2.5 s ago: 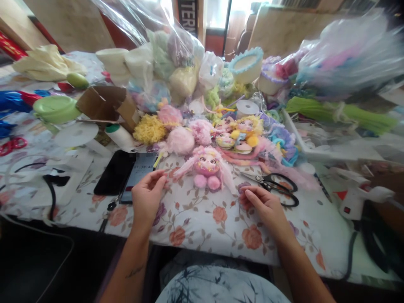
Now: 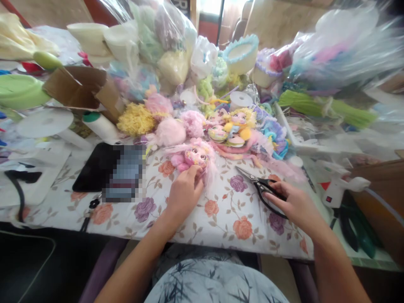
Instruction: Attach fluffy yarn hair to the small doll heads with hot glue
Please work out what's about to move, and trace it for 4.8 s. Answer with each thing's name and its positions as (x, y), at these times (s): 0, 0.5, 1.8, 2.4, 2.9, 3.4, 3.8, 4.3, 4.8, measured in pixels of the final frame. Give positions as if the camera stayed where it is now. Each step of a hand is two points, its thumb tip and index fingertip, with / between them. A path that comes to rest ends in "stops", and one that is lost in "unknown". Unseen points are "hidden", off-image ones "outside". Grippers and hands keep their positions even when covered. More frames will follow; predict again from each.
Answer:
black-handled scissors: (261, 186) (240, 205) (227, 198) (229, 201) (222, 201) (232, 209) (227, 200) (230, 198) (228, 195)
left hand: (200, 180)/(202, 171) (189, 175)/(191, 174) (200, 179)/(199, 183) (198, 180)/(197, 181) (198, 176)/(196, 176) (190, 182)/(190, 178) (178, 186)/(180, 185) (203, 173)/(202, 172) (203, 172)/(205, 172)
right hand: (265, 194)/(269, 192) (255, 213)/(239, 227) (231, 191)/(231, 220) (236, 196)/(235, 229) (222, 193)/(227, 223) (236, 205)/(240, 234) (229, 200)/(242, 228) (225, 206)/(244, 225) (228, 191)/(236, 214)

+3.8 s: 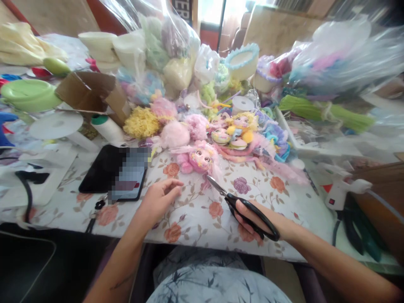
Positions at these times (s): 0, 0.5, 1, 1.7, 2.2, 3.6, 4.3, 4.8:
black-handled scissors: (232, 201) (234, 199) (233, 195) (239, 193) (237, 191) (238, 189) stops
left hand: (183, 187)/(185, 186) (207, 174)/(206, 173) (208, 173)/(209, 174) (211, 172)/(209, 175) (213, 174)/(212, 176) (215, 169)/(214, 174) (214, 171)/(214, 170) (214, 171)/(215, 169)
right hand: (234, 201)/(247, 229) (231, 206)/(249, 225) (234, 191)/(241, 215) (240, 188)/(245, 214) (240, 184)/(247, 215) (241, 187)/(247, 209) (239, 189)/(246, 207) (237, 188)/(246, 206)

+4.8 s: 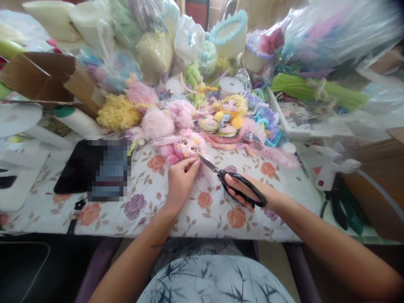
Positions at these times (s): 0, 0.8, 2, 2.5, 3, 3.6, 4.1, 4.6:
black-handled scissors: (224, 177) (224, 176) (245, 176) hidden hidden (252, 171) (249, 179) (251, 170)
left hand: (200, 161)/(201, 160) (199, 161)/(201, 159) (157, 178)/(160, 180) (41, 57)/(45, 63) (41, 69)/(35, 71) (17, 26)/(8, 16) (190, 167)/(187, 180) (216, 167)/(202, 158)
right hand: (223, 178)/(234, 195) (219, 180)/(236, 195) (245, 176)/(250, 198) unknown

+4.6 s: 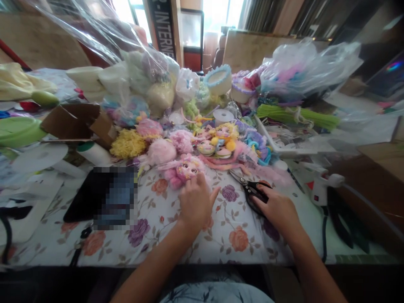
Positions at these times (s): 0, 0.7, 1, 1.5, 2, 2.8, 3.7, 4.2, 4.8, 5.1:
pink doll with fluffy pink yarn hair: (186, 172) (187, 171) (187, 171) (186, 172) (187, 172) (190, 174) (192, 180) stops
black-handled scissors: (249, 189) (252, 188) (252, 188) (252, 188) (252, 188) (252, 188) (252, 188) (256, 191) (200, 216) (193, 210)
left hand: (214, 187)/(202, 180) (193, 195)/(190, 192) (184, 203)/(185, 205) (208, 183)/(212, 183) (209, 208)/(213, 219) (180, 174)/(182, 165) (149, 204)/(153, 204) (170, 191)/(169, 189) (164, 194)/(166, 193) (164, 193)/(167, 193)
right hand: (254, 195)/(256, 187) (203, 192)/(199, 188) (206, 193)/(201, 195) (204, 194)/(202, 199) (196, 191)/(192, 187) (209, 189)/(208, 194) (267, 191)/(267, 190) (261, 198)/(267, 198) (198, 222)/(208, 235) (190, 213)/(205, 231)

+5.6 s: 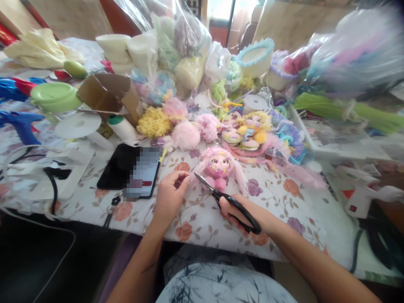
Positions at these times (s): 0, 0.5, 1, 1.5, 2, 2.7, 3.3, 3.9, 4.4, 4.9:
black-handled scissors: (220, 198) (221, 198) (220, 198) (220, 197) (220, 198) (228, 203) (236, 203) (244, 203) hidden hidden
left hand: (189, 176)/(191, 177) (190, 177)/(191, 178) (189, 178)/(191, 180) (181, 185)/(182, 188) (191, 176)/(191, 175) (129, 168)/(127, 165) (102, 91)/(100, 80) (107, 75)/(100, 73) (205, 171)/(202, 164) (203, 167)/(198, 163)
right hand: (217, 200)/(230, 219) (215, 202)/(230, 220) (215, 202)/(229, 220) (215, 198)/(230, 217) (216, 199)/(229, 219) (229, 202)/(231, 222) unknown

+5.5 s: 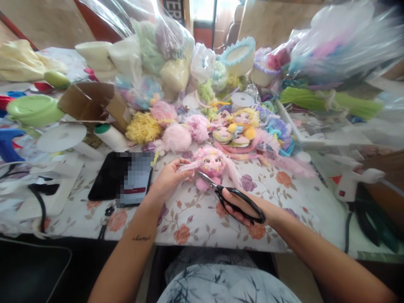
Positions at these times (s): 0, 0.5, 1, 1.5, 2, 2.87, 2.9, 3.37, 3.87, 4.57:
black-handled scissors: (223, 193) (220, 192) (219, 191) (219, 191) (231, 199) (293, 194) (292, 194) (293, 194) (283, 185) (286, 181)
left hand: (196, 171)/(190, 164) (196, 174)/(190, 164) (196, 174)/(190, 164) (194, 179)/(191, 169) (140, 213)/(140, 194) (103, 104)/(93, 103) (102, 104)/(94, 103) (96, 96)/(91, 99) (158, 128)/(152, 119) (194, 169)/(199, 154)
right hand: (221, 188)/(230, 212) (219, 189)/(230, 211) (216, 188)/(229, 210) (216, 188)/(230, 211) (230, 202)/(246, 222) (298, 194)/(288, 217) (298, 194)/(288, 217) (298, 195)/(287, 217) (284, 193)/(289, 197) (226, 167)/(224, 161)

